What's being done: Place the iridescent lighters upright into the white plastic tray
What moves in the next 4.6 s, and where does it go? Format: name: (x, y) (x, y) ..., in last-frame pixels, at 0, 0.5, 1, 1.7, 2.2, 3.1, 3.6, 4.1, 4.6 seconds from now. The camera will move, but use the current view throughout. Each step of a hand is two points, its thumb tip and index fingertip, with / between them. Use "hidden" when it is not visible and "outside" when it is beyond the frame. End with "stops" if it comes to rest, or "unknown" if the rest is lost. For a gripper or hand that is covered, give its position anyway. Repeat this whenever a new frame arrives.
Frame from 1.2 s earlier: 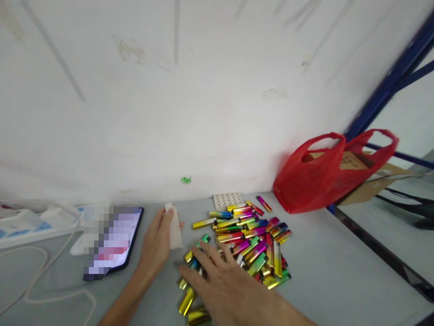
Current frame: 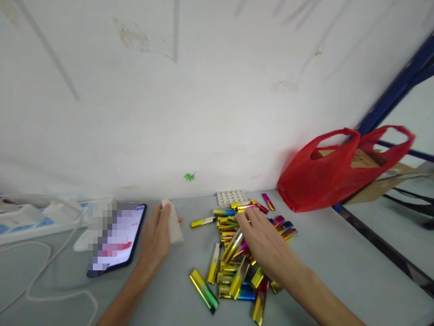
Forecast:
pile of iridescent lighters: (248, 255) (247, 254) (255, 248) (255, 248) (254, 243) (253, 255) (259, 246) (257, 246) (261, 247)
green and gold lighter: (204, 291) (204, 291) (175, 297) hidden hidden hidden hidden hidden hidden
gold and silver lighter: (203, 221) (203, 221) (203, 221) (193, 222) hidden hidden hidden hidden hidden
right hand: (247, 228)/(237, 229) (275, 239)/(252, 216) (172, 297)/(175, 298) (198, 226)/(199, 223) (221, 255)/(217, 260) (253, 227)/(248, 222) (218, 286)/(216, 259) (220, 304)/(203, 274) (225, 304)/(210, 270)

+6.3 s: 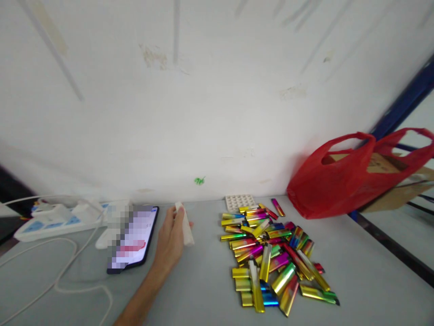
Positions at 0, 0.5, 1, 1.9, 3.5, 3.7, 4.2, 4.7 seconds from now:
white plastic tray with oval holes: (185, 225) (186, 224) (186, 224) (190, 225) (219, 245) (225, 249) (226, 249) (240, 251)
pile of iridescent lighters: (271, 257) (271, 257) (271, 257) (266, 255) (280, 250) (282, 249) stops
left hand: (185, 206)/(186, 212) (185, 206)/(186, 212) (186, 205)/(187, 211) (194, 213)/(198, 208) (226, 226)/(225, 223) (229, 229)/(230, 224) (229, 229)/(230, 224) (236, 231)/(232, 222)

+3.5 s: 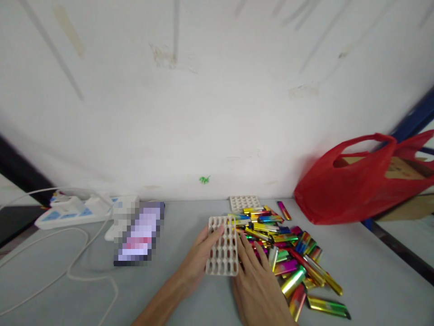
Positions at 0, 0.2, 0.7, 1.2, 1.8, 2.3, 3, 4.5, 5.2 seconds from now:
white plastic tray with oval holes: (222, 245) (228, 249) (229, 250) (243, 252) (246, 246) (229, 244) (201, 242) (206, 248) (208, 249)
left hand: (229, 227)/(229, 223) (232, 229)/(234, 225) (232, 229)/(234, 224) (239, 232)/(236, 223) (242, 225)/(234, 218) unknown
right hand: (228, 275)/(223, 243) (237, 273)/(223, 241) (239, 285)/(231, 256) (258, 306)/(245, 268) (266, 306)/(245, 267) (238, 287)/(219, 276) (215, 245)/(207, 232) (209, 268)/(204, 230) (205, 272)/(204, 233)

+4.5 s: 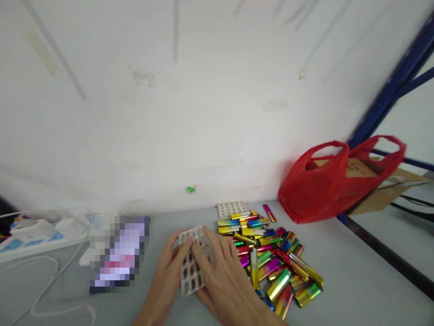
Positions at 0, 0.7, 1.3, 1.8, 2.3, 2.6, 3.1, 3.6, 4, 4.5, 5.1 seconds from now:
white plastic tray with oval holes: (194, 261) (196, 262) (196, 259) (205, 251) (209, 248) (209, 248) (207, 249) (204, 247) (203, 244) (200, 238) (202, 242)
left hand: (198, 238)/(193, 233) (202, 239)/(194, 233) (201, 238)/(193, 230) (191, 234)/(198, 234) (202, 237)/(210, 246) (201, 236)/(210, 242) (206, 242)/(207, 242) (203, 239)/(203, 239) (203, 240)/(203, 239) (200, 234)/(200, 239) (202, 239)/(202, 244)
right hand: (198, 281)/(191, 242) (193, 287)/(192, 245) (194, 282)/(193, 242) (210, 258)/(205, 240) (226, 232)/(218, 236) (226, 232)/(220, 239) (222, 235)/(216, 239) (219, 236)/(213, 230) (216, 237)/(210, 237) (213, 239)/(205, 239) (209, 245)/(211, 230)

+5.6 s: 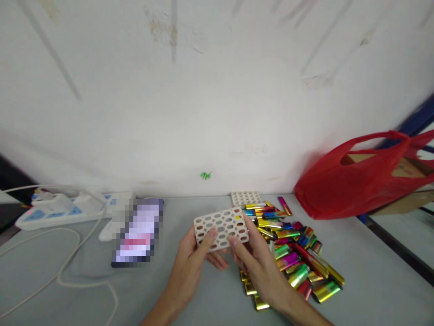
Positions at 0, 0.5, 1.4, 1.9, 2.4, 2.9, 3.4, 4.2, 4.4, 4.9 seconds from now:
white plastic tray with oval holes: (221, 230) (217, 234) (222, 244) (211, 246) (213, 248) (212, 248) (213, 244) (214, 251) (212, 265) (216, 267)
left hand: (221, 227)/(219, 228) (218, 229)/(206, 215) (223, 251)/(228, 226) (218, 257)/(220, 228) (215, 245)/(218, 227) (213, 242)/(216, 229) (213, 241)/(217, 234) (213, 245)/(219, 240) (215, 245)/(219, 246) (217, 246)/(219, 232)
right hand: (233, 238)/(232, 212) (237, 230)/(224, 226) (247, 221)/(241, 239) (239, 232)/(235, 236) (225, 253)/(222, 253) (225, 252)/(220, 249) (223, 251)/(220, 250) (222, 250)/(221, 253) (225, 250)/(224, 256) (247, 230)/(237, 222)

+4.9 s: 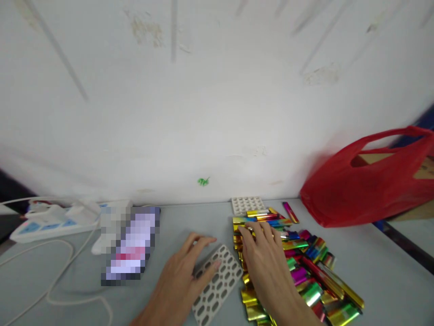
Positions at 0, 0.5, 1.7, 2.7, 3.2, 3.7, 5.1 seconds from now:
white plastic tray with oval holes: (216, 284) (214, 287) (207, 270) (210, 272) (210, 272) (211, 272) (198, 255)
left hand: (217, 259)/(219, 244) (217, 259)/(226, 246) (203, 248)/(209, 244) (204, 249)/(212, 244) (204, 250)/(212, 243) (205, 250)/(212, 244) (184, 237)/(209, 227)
right hand: (250, 242)/(239, 232) (250, 240)/(240, 230) (246, 243)/(234, 233) (244, 239)/(235, 233) (244, 234)/(238, 229) (239, 239)/(251, 243) (234, 245)/(234, 237)

